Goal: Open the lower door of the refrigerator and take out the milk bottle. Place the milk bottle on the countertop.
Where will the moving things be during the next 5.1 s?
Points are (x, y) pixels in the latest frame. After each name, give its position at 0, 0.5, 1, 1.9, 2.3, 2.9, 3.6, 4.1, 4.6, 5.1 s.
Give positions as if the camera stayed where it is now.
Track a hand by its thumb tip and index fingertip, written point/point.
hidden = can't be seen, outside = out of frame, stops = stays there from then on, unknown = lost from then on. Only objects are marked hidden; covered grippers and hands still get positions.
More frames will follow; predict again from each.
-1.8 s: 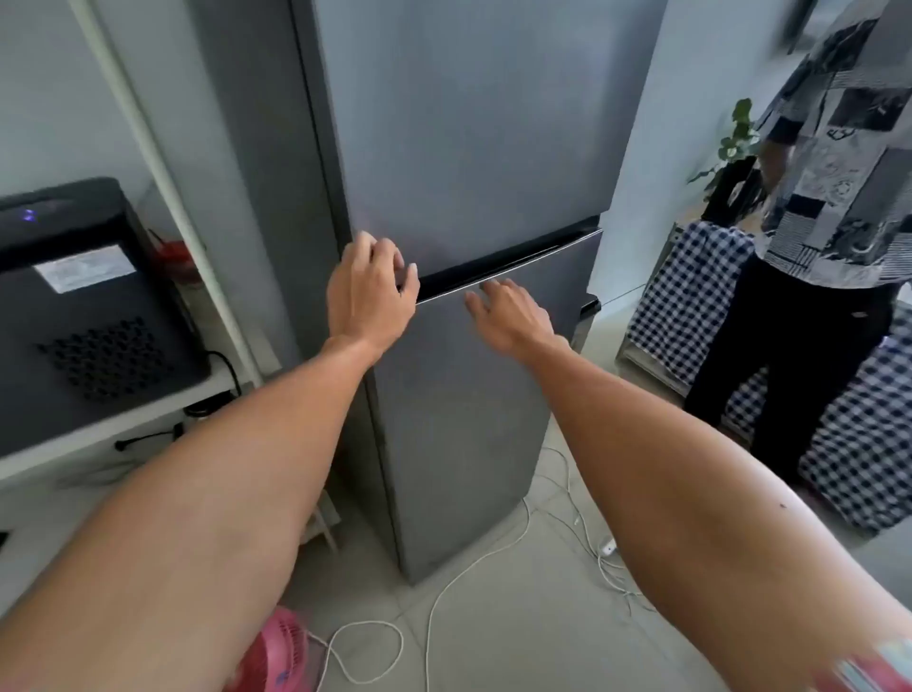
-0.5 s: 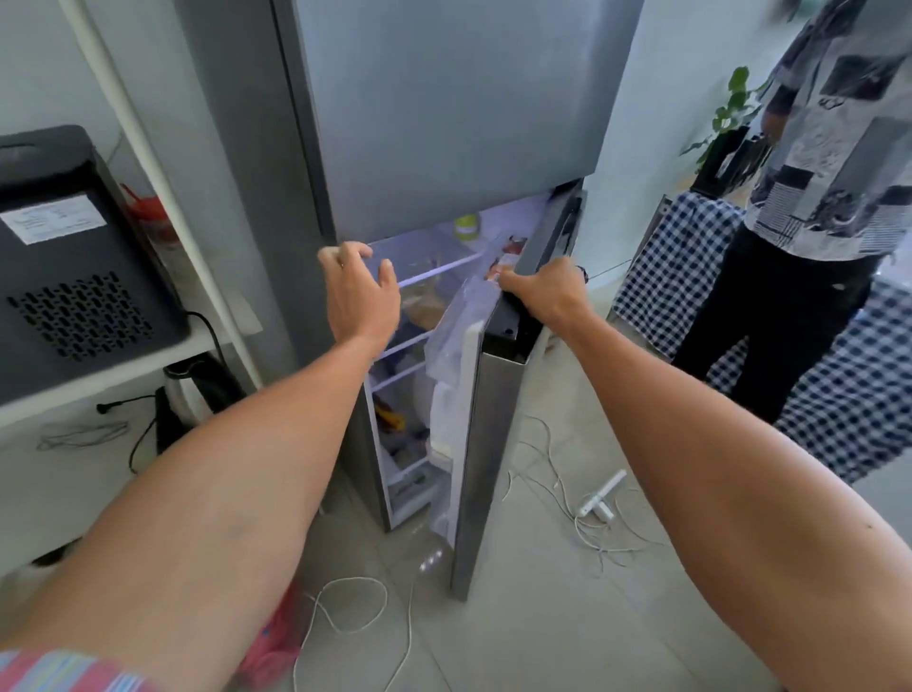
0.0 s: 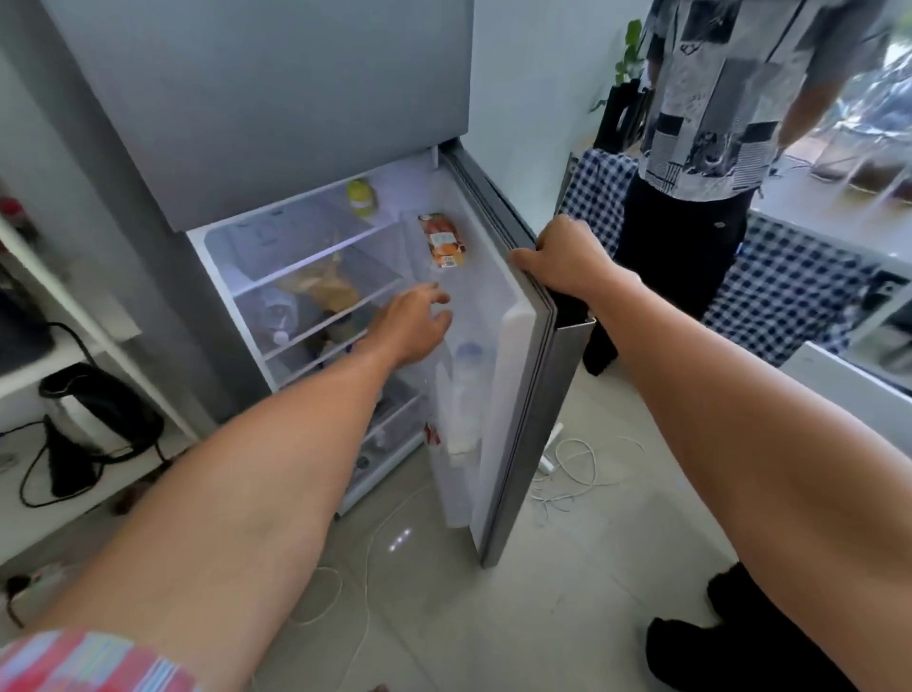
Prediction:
grey lower refrigerator door: (492, 357) (519, 327) (508, 314) (519, 320) (515, 339) (418, 387) (340, 365) (345, 348) (347, 337) (347, 337)
white plastic milk bottle: (465, 402) (465, 402) (531, 384) (500, 389) (459, 382) (283, 370) (151, 348) (160, 334) (192, 320) (250, 326)
blue bottle cap: (469, 352) (469, 352) (536, 341) (471, 333) (447, 305) (274, 277) (107, 252) (113, 239) (143, 217) (230, 219)
left hand: (447, 311)/(445, 299) (526, 324)/(523, 316) (515, 377)/(524, 394) (462, 324)/(477, 370) (425, 312)/(442, 345) (248, 284)/(271, 321) (81, 270)/(103, 320) (88, 261)/(94, 313) (110, 235)/(114, 290) (202, 236)/(204, 290)
right hand: (516, 254)/(551, 263) (621, 244)/(627, 248) (615, 238)/(628, 248) (623, 240)/(631, 242) (607, 266)/(605, 259) (432, 277)/(443, 280) (271, 269)/(280, 236) (276, 271)/(260, 226) (250, 302)/(238, 342) (319, 308)/(294, 346)

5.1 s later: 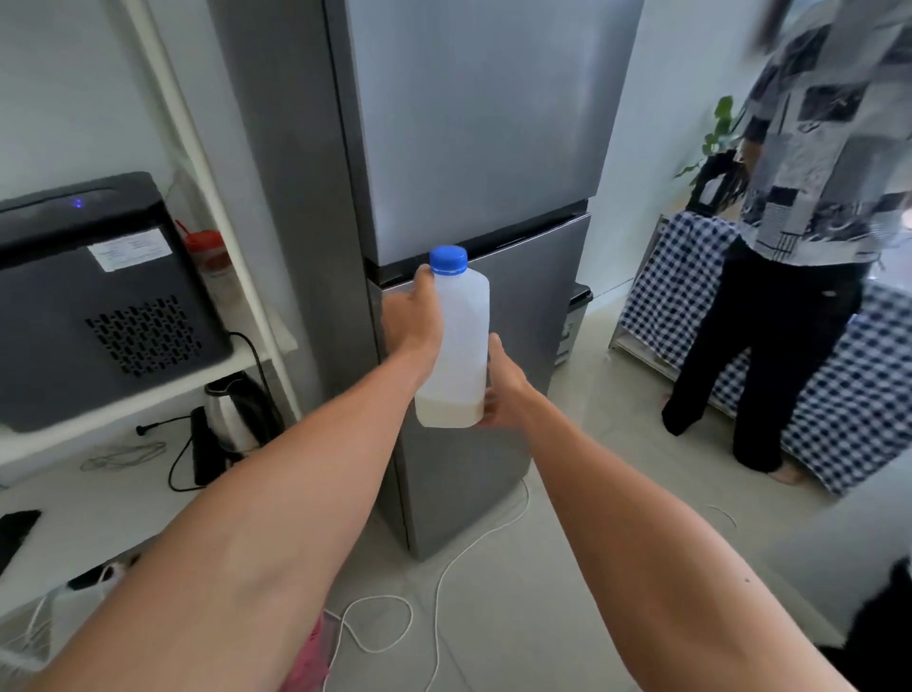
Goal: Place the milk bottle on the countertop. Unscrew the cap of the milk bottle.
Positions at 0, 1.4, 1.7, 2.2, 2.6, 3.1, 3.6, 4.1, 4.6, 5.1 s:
white plastic milk bottle: (455, 345) outside hidden hidden hidden hidden hidden hidden hidden hidden

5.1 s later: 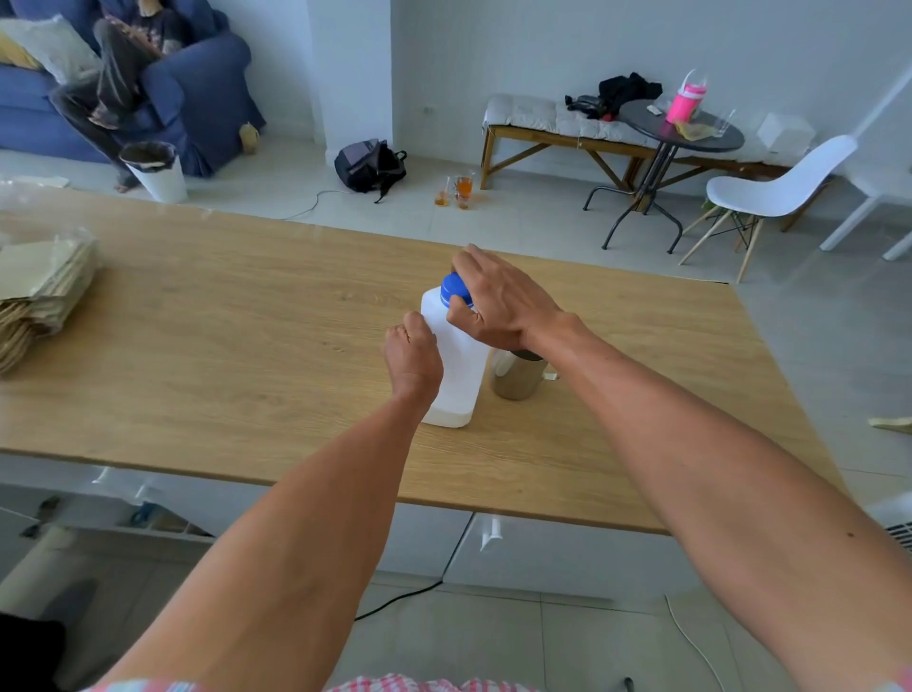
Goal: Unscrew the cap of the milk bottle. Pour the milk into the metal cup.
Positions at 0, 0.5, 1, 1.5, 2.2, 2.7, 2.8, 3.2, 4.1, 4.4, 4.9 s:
white plastic milk bottle: (455, 361) (456, 358) (456, 360) (456, 355) (457, 354) (458, 357) (458, 358) (454, 357) (445, 400) (445, 396) (446, 388)
blue bottle cap: (456, 287) (458, 282) (535, 315) (516, 428) stops
left hand: (413, 326)/(423, 340) (412, 327)/(424, 341) (412, 327)/(422, 343) (416, 325)/(418, 343) (417, 325)/(418, 342) (423, 318)/(418, 344) (428, 312)/(419, 343) (454, 284)/(437, 307) (480, 324)/(472, 341) (488, 324)/(472, 339) (493, 324)/(477, 335)
right hand: (455, 295)/(468, 289) (443, 288)/(456, 282) (517, 314)/(534, 305) (507, 435)/(519, 424) (573, 355)/(558, 358) (536, 382)/(528, 390) (537, 383)/(526, 386) (538, 391)/(527, 386) stops

